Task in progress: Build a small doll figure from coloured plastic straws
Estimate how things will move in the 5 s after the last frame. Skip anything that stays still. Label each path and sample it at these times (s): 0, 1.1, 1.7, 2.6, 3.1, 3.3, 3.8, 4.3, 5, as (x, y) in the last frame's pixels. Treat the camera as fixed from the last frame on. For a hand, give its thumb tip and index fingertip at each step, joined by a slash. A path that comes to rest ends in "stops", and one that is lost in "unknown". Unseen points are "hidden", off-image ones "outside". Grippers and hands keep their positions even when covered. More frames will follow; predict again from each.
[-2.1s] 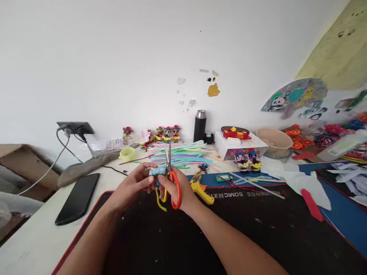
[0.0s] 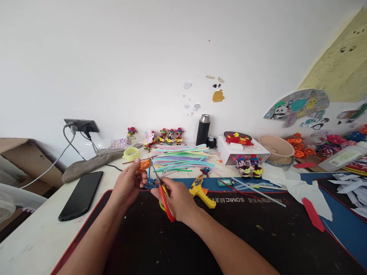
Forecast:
orange and blue woven straw doll piece: (144, 164) (142, 166) (143, 168) (144, 169) (143, 169) (143, 169) (144, 169) (144, 170) (147, 173)
left hand: (143, 157)/(142, 168) (151, 163)/(146, 166) (152, 164)/(147, 167) (155, 166)/(148, 169) (153, 166)/(147, 169) (153, 166)/(146, 169) (153, 166)/(147, 169) (153, 166)/(146, 169) (157, 170)/(150, 173)

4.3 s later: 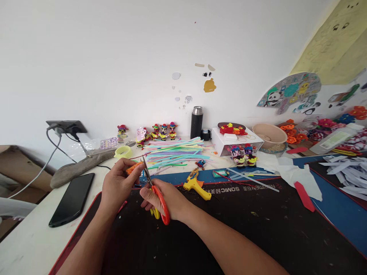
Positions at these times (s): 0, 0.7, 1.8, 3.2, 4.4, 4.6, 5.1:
orange and yellow scissors: (154, 190) (156, 191) (154, 197) (157, 189) (160, 185) stops
left hand: (144, 164)/(138, 167) (149, 167)/(142, 171) (149, 166)/(143, 170) (144, 162)/(139, 168) (136, 158)/(134, 166) (135, 158)/(137, 166) (143, 164)/(143, 156)
right hand: (136, 192)/(143, 195) (141, 188)/(149, 198) (144, 193)/(146, 201) (144, 184)/(146, 195) (150, 175)/(151, 190) (153, 172)/(149, 187) (154, 171)/(148, 185)

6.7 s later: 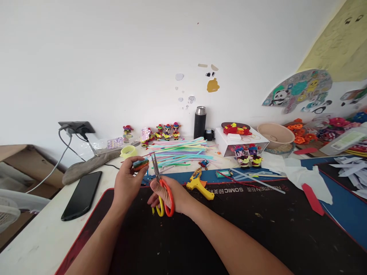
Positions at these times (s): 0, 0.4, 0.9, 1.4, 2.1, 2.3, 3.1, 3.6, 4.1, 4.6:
orange and blue woven straw doll piece: (140, 164) (141, 164) (144, 165) (145, 166) (146, 167) stops
left hand: (148, 165)/(143, 160) (148, 164)/(146, 160) (151, 166)/(149, 160) (154, 166)/(149, 161) (155, 166)/(150, 163) (155, 167)/(151, 164) stops
right hand: (150, 182)/(150, 188) (150, 181)/(154, 193) (147, 182)/(157, 195) (148, 182)/(156, 194) (148, 182)/(155, 194) (148, 183)/(153, 194) (154, 181)/(156, 196) stops

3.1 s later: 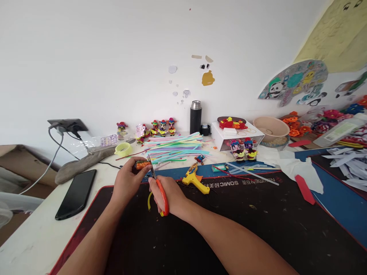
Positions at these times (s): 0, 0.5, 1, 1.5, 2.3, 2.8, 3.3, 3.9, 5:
right hand: (149, 178)/(151, 192) (150, 179)/(151, 192) (151, 179)/(150, 193) (151, 179)/(151, 194) (151, 179)/(151, 194) (151, 179)/(151, 192) (151, 181)/(151, 193) (148, 179)/(148, 191) (138, 186)/(146, 188)

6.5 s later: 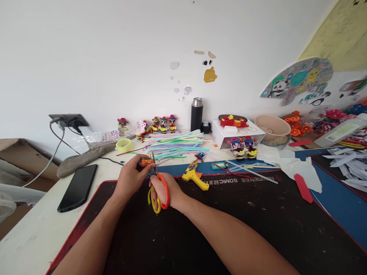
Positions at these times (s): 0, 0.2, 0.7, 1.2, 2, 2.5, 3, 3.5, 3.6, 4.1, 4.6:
orange and yellow scissors: (158, 180) (158, 180) (159, 184) (164, 172) (165, 171) (164, 171) (164, 172) (164, 172) (164, 171) (165, 170) (166, 168)
orange and blue woven straw doll piece: (147, 162) (147, 162) (144, 161) (143, 158) (152, 163) (151, 163) (152, 164) (144, 155) (144, 153) (150, 159) (152, 163)
left hand: (155, 163)/(150, 160) (155, 163)/(150, 160) (152, 159)/(147, 158) (141, 153)/(146, 156) (152, 161)/(155, 165) (150, 159)/(153, 168) (153, 161)/(155, 169) (145, 155)/(146, 156) (144, 155)/(146, 155) (148, 159)/(150, 160) (149, 160)/(153, 165)
right hand: (150, 178)/(146, 186) (150, 179)/(147, 185) (150, 178)/(148, 187) (154, 164)/(154, 175) (156, 159)/(156, 176) (156, 159)/(154, 176) (157, 158)/(155, 177) (158, 157)/(154, 173) (158, 156)/(154, 174) (161, 154)/(156, 171) (160, 154)/(157, 174)

